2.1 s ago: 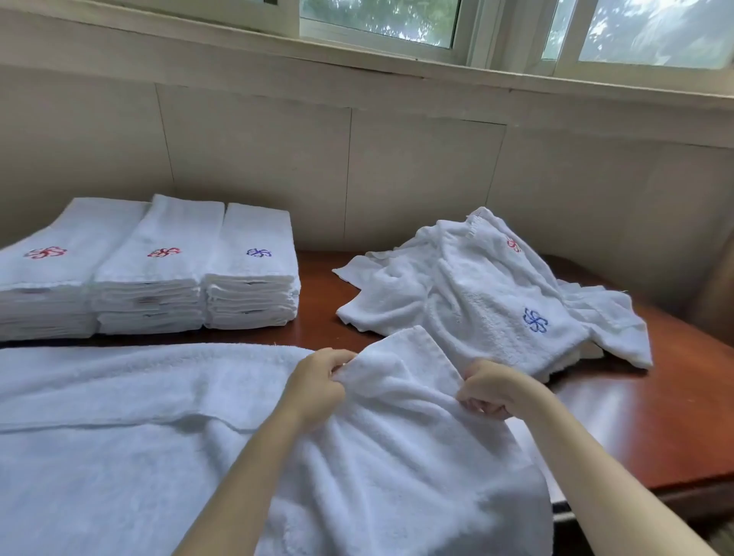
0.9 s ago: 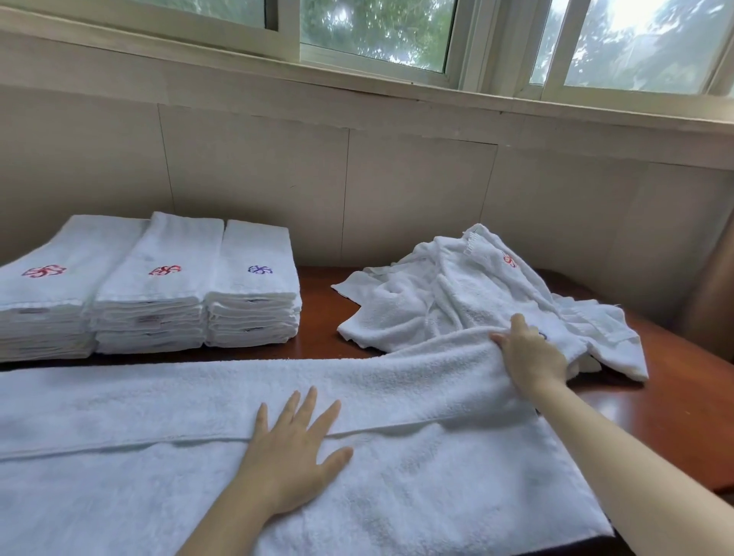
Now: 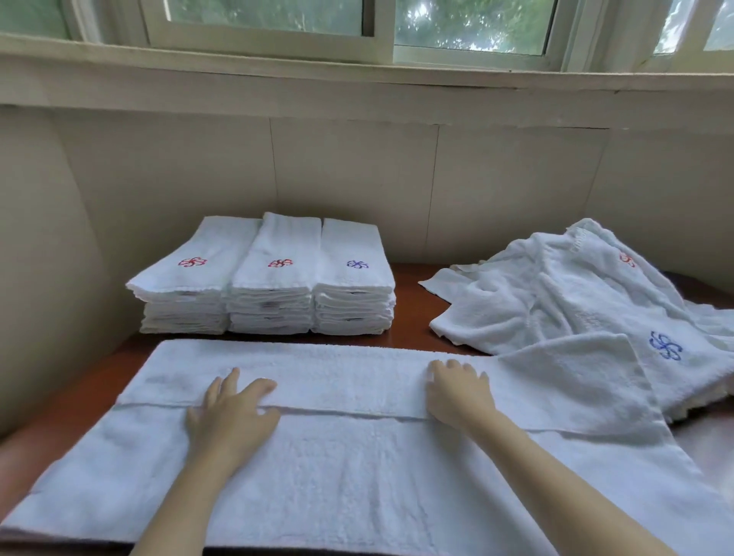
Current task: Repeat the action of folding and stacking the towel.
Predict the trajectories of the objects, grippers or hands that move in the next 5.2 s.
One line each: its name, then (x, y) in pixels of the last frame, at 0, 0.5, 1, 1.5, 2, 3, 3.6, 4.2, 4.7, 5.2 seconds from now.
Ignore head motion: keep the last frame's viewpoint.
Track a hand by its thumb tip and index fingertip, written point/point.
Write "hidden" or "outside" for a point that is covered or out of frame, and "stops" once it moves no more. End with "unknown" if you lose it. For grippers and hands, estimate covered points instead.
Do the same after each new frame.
white towel with red flower emblem: (361, 430) (372, 426) (392, 430) (395, 437) (411, 442) (378, 386) (368, 386) (382, 432) (390, 433) (406, 431)
left hand: (272, 403)/(277, 378) (234, 401)/(240, 386) (117, 420)/(82, 416) (89, 448)/(74, 435) (46, 484)/outside (142, 341)/(137, 360) (244, 347)/(250, 339) (331, 380)/(340, 376) (351, 365)/(356, 379) (291, 360)/(293, 367)
right hand: (434, 382)/(434, 368) (324, 442)/(312, 425) (302, 422)/(300, 391) (328, 478)/(319, 436) outside/(325, 489) (410, 346)/(420, 360) (408, 345)/(439, 361) (638, 476)/(613, 475) (661, 445)/(646, 432) (385, 380)/(381, 373)

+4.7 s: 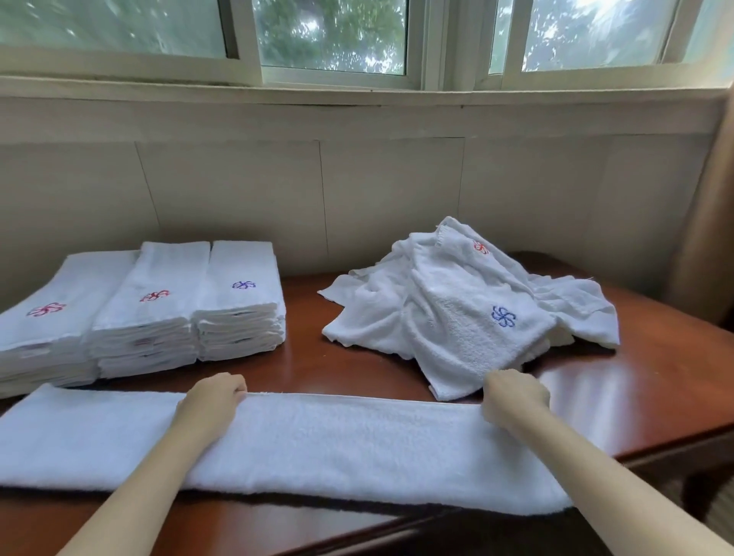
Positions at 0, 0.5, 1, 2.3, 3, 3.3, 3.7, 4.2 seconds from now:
white towel with red flower emblem: (275, 445) (299, 439) (281, 440) (287, 436) (401, 414) (413, 438) (399, 440) (395, 441)
left hand: (237, 387)/(241, 399) (172, 394)/(176, 401) (162, 379)/(166, 383) (76, 351)/(40, 359) (331, 370)/(337, 358) (340, 393)/(332, 374) (306, 401)/(296, 397) (325, 412)/(304, 402)
right hand: (498, 400)/(491, 391) (272, 394)/(269, 388) (281, 386)/(265, 383) (216, 396)/(212, 406) (495, 376)/(502, 374) (533, 415)/(537, 423) (521, 436)/(515, 442) (522, 449)/(539, 466)

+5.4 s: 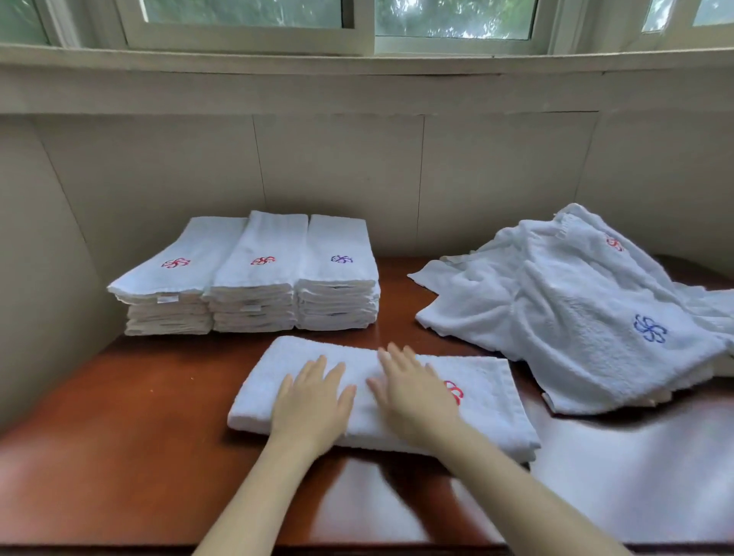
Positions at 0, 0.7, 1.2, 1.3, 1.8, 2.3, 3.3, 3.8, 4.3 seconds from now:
white towel with red flower emblem: (384, 398) (380, 396) (382, 440) (381, 441) (325, 398) (185, 196) (205, 249) stops
left hand: (351, 377)/(344, 349) (270, 400)/(216, 389) (317, 376)/(282, 357) (330, 389)/(291, 351) (247, 345)/(230, 319) (105, 229)/(131, 229) (135, 266)/(139, 270) (133, 265)/(139, 271) (154, 258)/(149, 240)
right hand: (371, 375)/(381, 351) (423, 372)/(427, 359) (390, 399)/(397, 396) (381, 388)/(387, 363) (334, 356)/(311, 327) (204, 152)/(201, 120) (213, 227)/(238, 216) (236, 230)/(230, 231) (181, 247)/(201, 250)

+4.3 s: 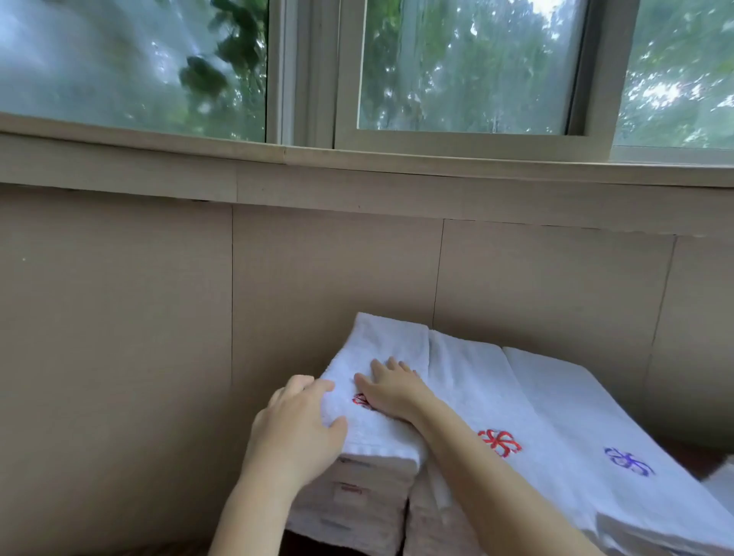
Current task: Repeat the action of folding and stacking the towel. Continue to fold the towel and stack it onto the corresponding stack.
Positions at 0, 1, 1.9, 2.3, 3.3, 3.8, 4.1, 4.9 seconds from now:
left hand: (340, 404)/(332, 371) (439, 478)/(462, 441) (459, 474)/(445, 474) outside/(436, 476) unknown
right hand: (357, 377)/(371, 380) (626, 508)/(579, 484) (426, 363)/(432, 341) (465, 489)/(445, 442) unknown

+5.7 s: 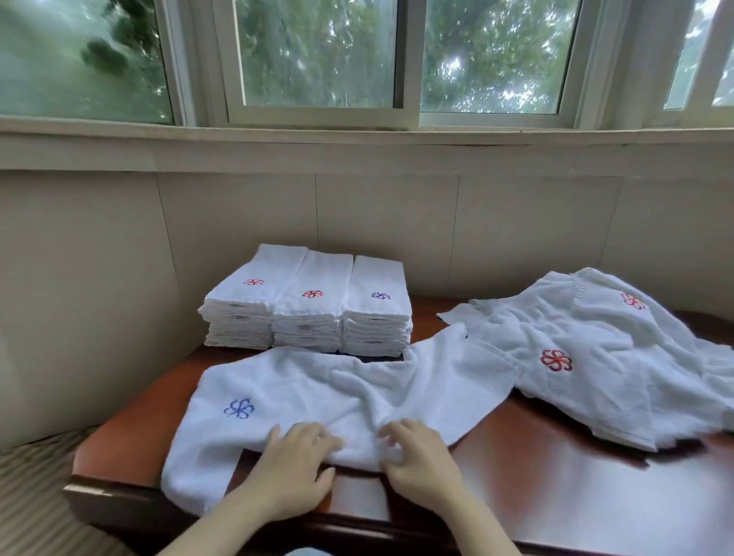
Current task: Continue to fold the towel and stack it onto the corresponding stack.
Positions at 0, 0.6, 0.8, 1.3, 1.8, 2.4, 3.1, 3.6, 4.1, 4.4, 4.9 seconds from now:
white towel with blue flower emblem: (344, 401) (332, 362) (334, 311) (378, 338) (363, 421) (353, 435) (344, 409) (338, 406) (328, 429) (337, 433) (364, 444)
left hand: (329, 459)/(342, 431) (194, 327)/(206, 326) (179, 240)/(189, 207) (244, 241)/(226, 192) (286, 402)/(279, 380) (244, 413)/(255, 409) (248, 358)/(246, 345) (227, 333)/(236, 337) (192, 382)/(201, 359) (158, 395)/(161, 374) (180, 404)/(198, 400)
right hand: (384, 453)/(373, 428) (476, 360)/(469, 363) (524, 260)/(517, 259) (515, 243)/(548, 200) (450, 403)/(455, 387) (448, 426)/(454, 405) (422, 361)/(421, 341) (424, 342)/(421, 337) (385, 401)/(377, 398) (398, 411)/(403, 421) (418, 446)/(402, 433)

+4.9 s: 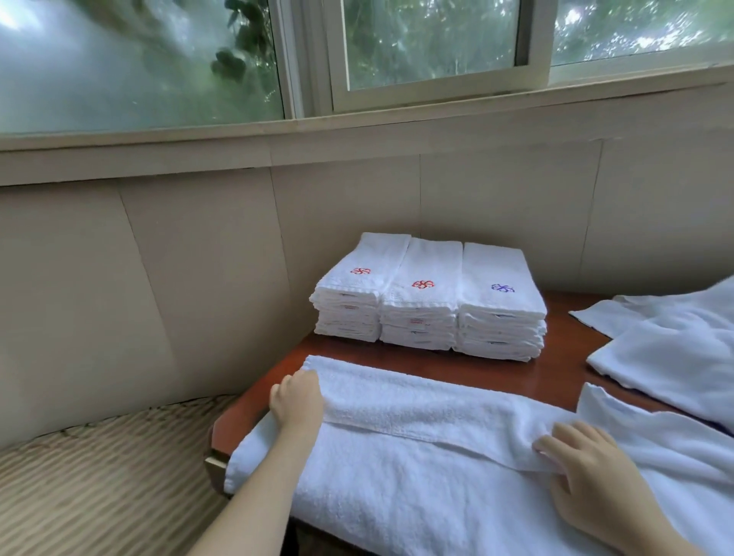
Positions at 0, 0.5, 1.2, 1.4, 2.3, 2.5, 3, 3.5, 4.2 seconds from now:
white towel with blue flower emblem: (505, 470) (504, 477) (519, 462) (512, 467) (519, 472) (515, 470) (498, 464) (515, 477) (523, 478)
left hand: (299, 391)/(314, 389) (558, 423)/(550, 409) (693, 505)/(716, 475) (633, 454)/(640, 438) (582, 435)/(553, 391) (572, 426)/(553, 388) (516, 420)/(506, 386) (413, 390)/(406, 368) (344, 537)/(369, 470)
right hand: (576, 484)/(554, 463) (684, 467)/(694, 430) outside outside (634, 439)/(629, 412) (706, 448)/(713, 425) (711, 456)/(727, 439) (486, 421)/(482, 399) outside/(378, 471)

